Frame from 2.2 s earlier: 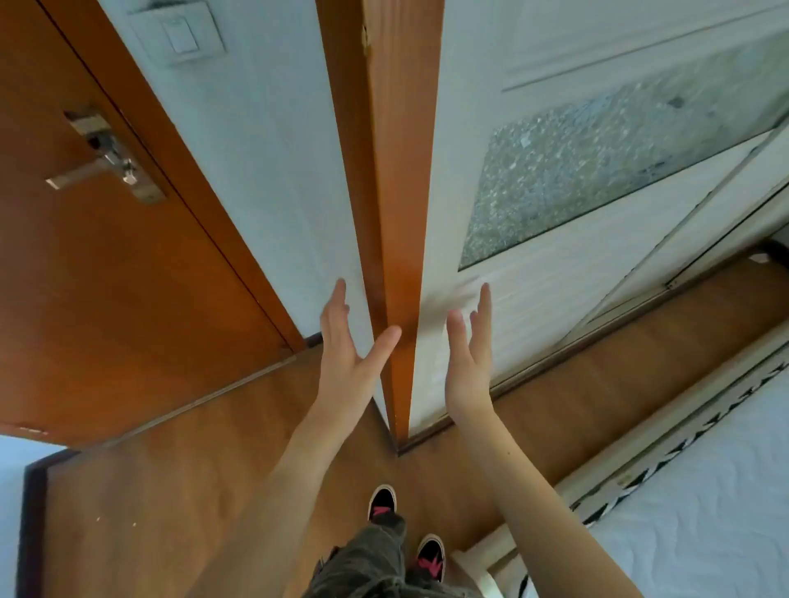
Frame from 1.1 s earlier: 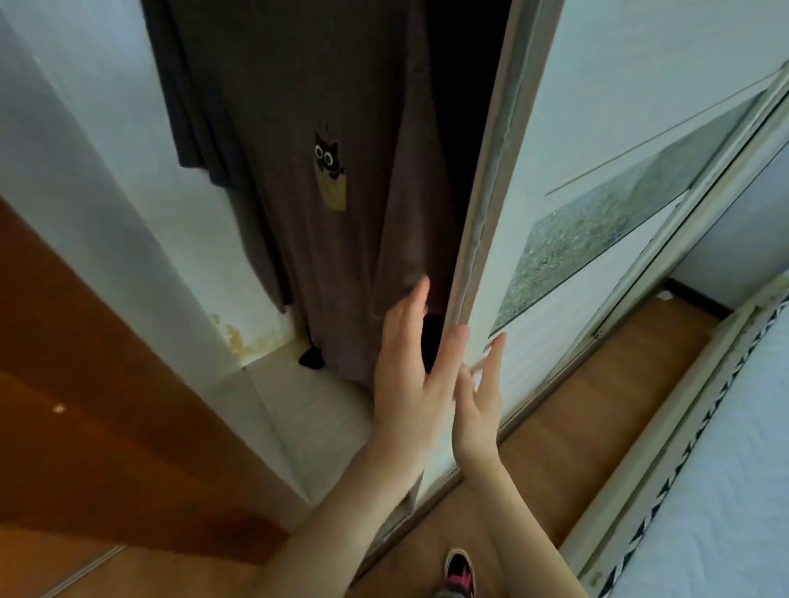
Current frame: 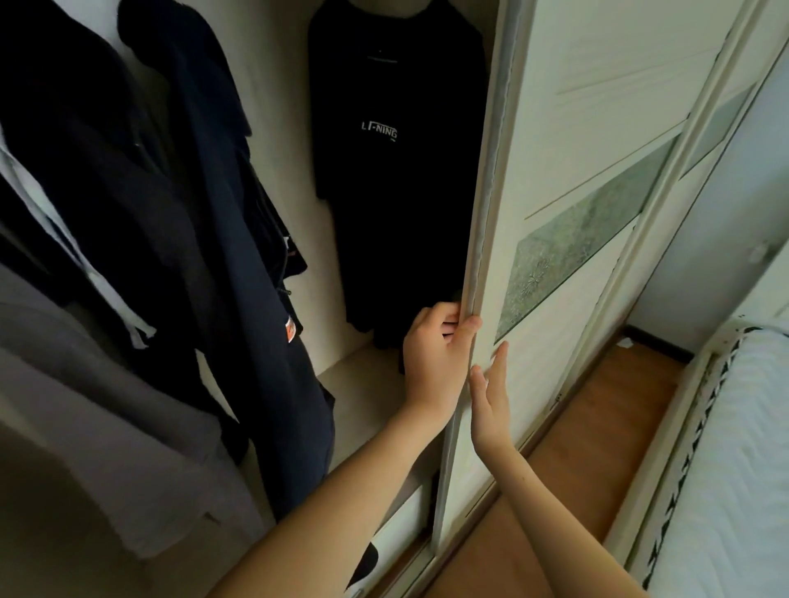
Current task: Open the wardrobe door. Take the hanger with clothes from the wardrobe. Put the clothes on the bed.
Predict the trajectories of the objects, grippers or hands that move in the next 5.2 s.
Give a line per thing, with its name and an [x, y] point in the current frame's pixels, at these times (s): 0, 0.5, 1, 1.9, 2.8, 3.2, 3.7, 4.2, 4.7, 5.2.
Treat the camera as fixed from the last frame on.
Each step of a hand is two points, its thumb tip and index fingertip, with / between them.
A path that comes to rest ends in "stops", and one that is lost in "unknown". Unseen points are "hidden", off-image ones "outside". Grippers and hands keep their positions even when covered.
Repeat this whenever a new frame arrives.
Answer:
white sliding wardrobe door: [577, 247] [608, 228] [508, 327] [508, 327] [508, 327] [508, 327] [508, 327] [508, 327] hidden hidden
mauve T-shirt on blue hanger: [117, 438] [117, 438] [117, 438] [52, 346] [27, 580] outside outside hidden hidden hidden
black trousers on purple hanger: [99, 222] [99, 222] [99, 222] [181, 247] [247, 420] outside hidden hidden hidden hidden
left hand: [472, 319]/[468, 314] [511, 289]/[500, 287] [147, 313]/[200, 281] outside outside outside unknown
right hand: [469, 365]/[500, 341] [506, 337]/[523, 323] [285, 272]/[256, 256] outside [75, 255]/[27, 288] outside unknown

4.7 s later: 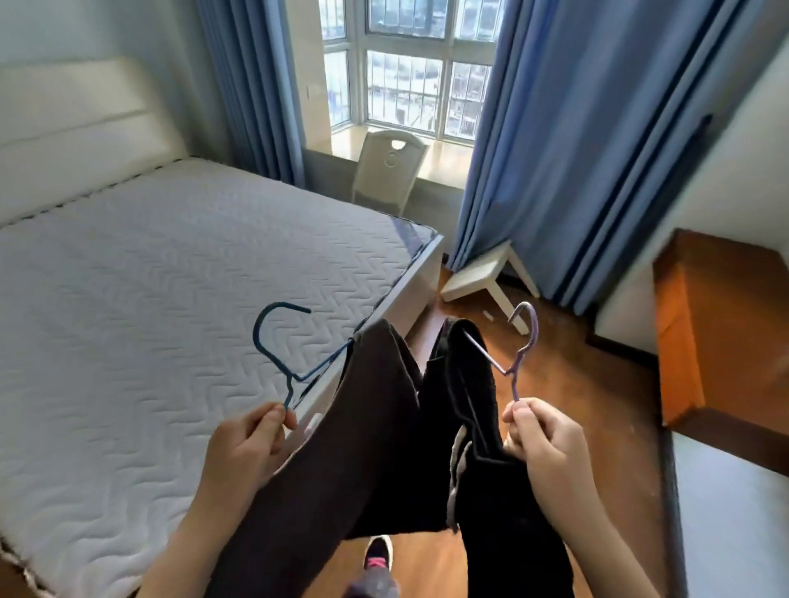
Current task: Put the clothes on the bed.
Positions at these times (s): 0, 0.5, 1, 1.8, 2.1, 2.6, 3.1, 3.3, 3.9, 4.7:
mauve T-shirt on blue hanger: [320, 475] [434, 310] [487, 224] [448, 162] [430, 156] [379, 174] [341, 252] [342, 264] [349, 253] [379, 248]
black trousers on purple hanger: [493, 493] [563, 328] [594, 244] [520, 171] [486, 156] [422, 155] [363, 197] [356, 207] [367, 190] [465, 177]
left hand: [278, 409]/[293, 434] [437, 243]/[445, 252] [475, 189]/[482, 198] [439, 131]/[444, 136] [412, 127]/[415, 135] [349, 145]/[354, 144] [308, 222]/[310, 227] [309, 235]/[309, 238] [312, 225]/[311, 230] [388, 200]/[389, 207]
right hand: [516, 406]/[503, 432] [607, 282]/[593, 291] [607, 203]/[599, 206] [530, 136]/[526, 141] [488, 128]/[485, 131] [420, 131]/[416, 134] [345, 196]/[341, 198] [337, 210]/[333, 212] [354, 193]/[349, 194] [471, 148]/[468, 151]

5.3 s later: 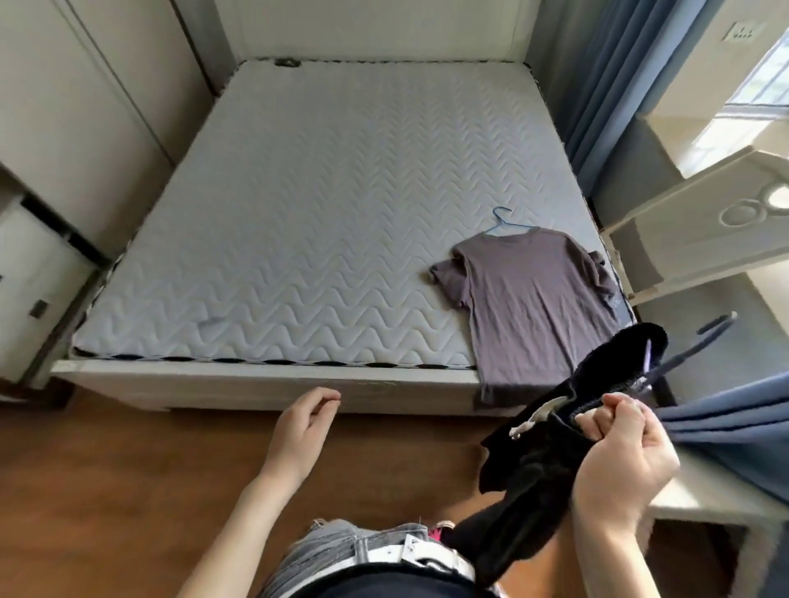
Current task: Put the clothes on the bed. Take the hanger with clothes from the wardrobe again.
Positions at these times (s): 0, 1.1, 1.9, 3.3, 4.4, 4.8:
black trousers on purple hanger: [542, 462] [325, 249] [343, 265] [324, 213] hidden hidden
left hand: [335, 403]/[345, 401] [219, 250]/[227, 252] [295, 246]/[296, 236] [275, 218]/[280, 215] outside outside
right hand: [629, 402]/[604, 403] [376, 172]/[368, 167] [358, 206]/[354, 207] [315, 192]/[311, 194] [2, 344]/outside outside

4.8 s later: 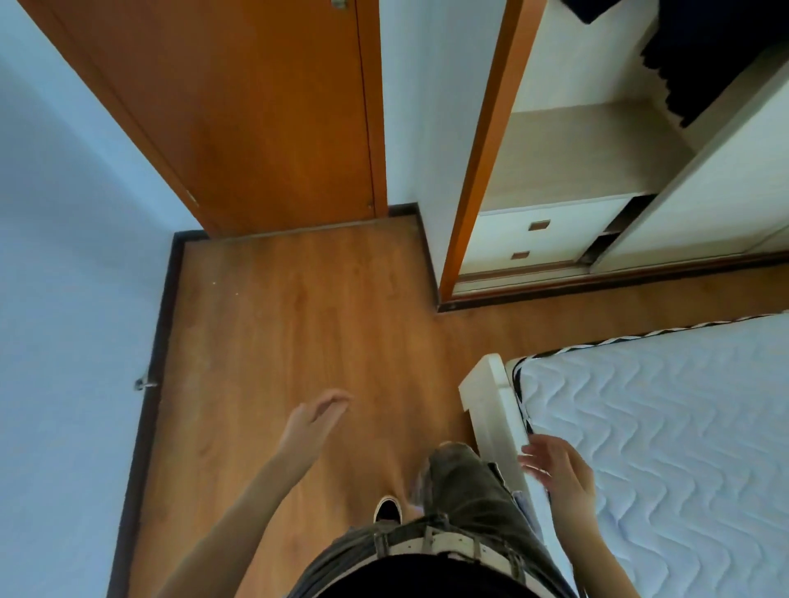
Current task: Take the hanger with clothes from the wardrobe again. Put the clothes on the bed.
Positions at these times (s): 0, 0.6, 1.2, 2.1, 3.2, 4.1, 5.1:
navy shorts on purple hanger: [690, 25] [690, 25] [690, 25] [690, 25] outside [634, 106] outside
black logo T-shirt on blue hanger: [697, 86] [697, 86] [697, 86] [697, 86] outside [770, 241] [685, 379]
left hand: [344, 404]/[359, 403] [380, 233]/[391, 237] [528, 156]/[533, 165] outside outside outside outside
right hand: [550, 445]/[529, 445] [558, 217]/[539, 218] [635, 223]/[617, 220] outside outside outside outside

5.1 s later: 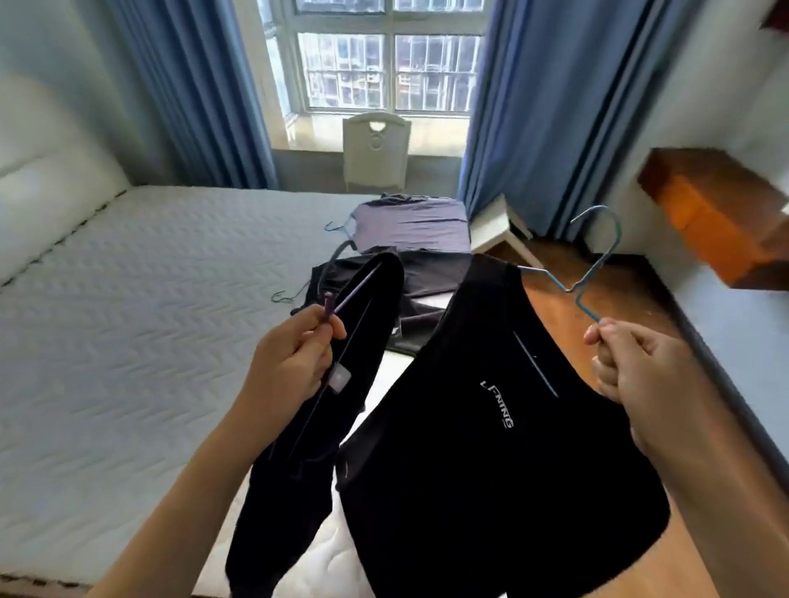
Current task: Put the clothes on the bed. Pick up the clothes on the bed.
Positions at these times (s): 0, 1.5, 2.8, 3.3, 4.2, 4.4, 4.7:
navy shorts on purple hanger: [314, 425] [141, 434] [185, 449] [208, 359] stops
black logo T-shirt on blue hanger: [505, 469] [374, 426] [322, 427] [353, 430] stops
left hand: [324, 324]/[340, 340] [39, 376]/[47, 376] [37, 431]/[35, 436] [18, 419]/[27, 415] [86, 518]/[80, 529] [153, 523]/[150, 543] [274, 597]/outside
right hand: [602, 326]/[588, 349] [238, 377]/[231, 388] [212, 418]/[219, 425] [187, 398]/[182, 398] outside outside outside

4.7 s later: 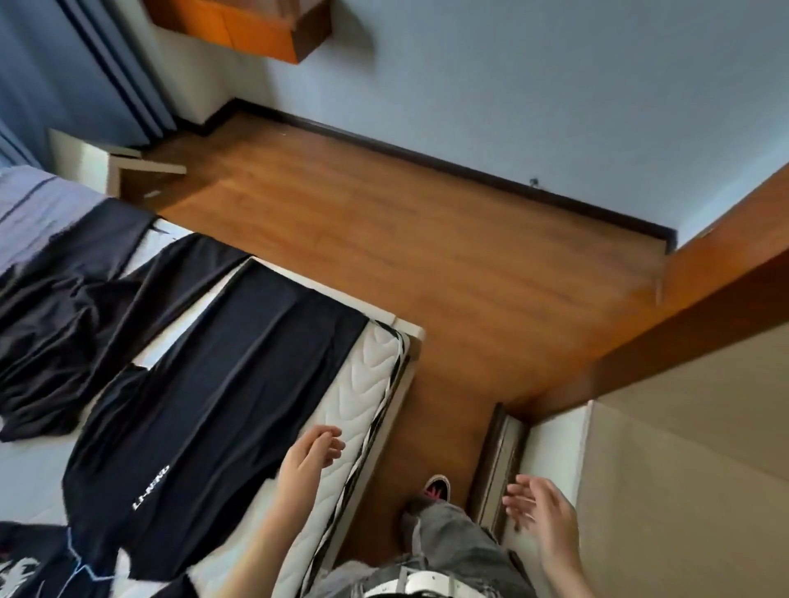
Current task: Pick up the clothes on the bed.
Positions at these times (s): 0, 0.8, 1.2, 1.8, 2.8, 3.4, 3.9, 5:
mauve T-shirt on blue hanger: [37, 210] [37, 210] [37, 210] [37, 210] [37, 210] [37, 210] [37, 210] outside
left hand: [324, 440]/[343, 442] [392, 227]/[403, 227] [399, 129]/[406, 129] [354, 126]/[358, 121] [138, 84]/[139, 80] [4, 126]/[0, 119] outside outside
right hand: [532, 482]/[516, 485] [525, 185]/[517, 191] [514, 113]/[508, 120] [360, 49]/[359, 55] [112, 27]/[114, 31] outside outside outside

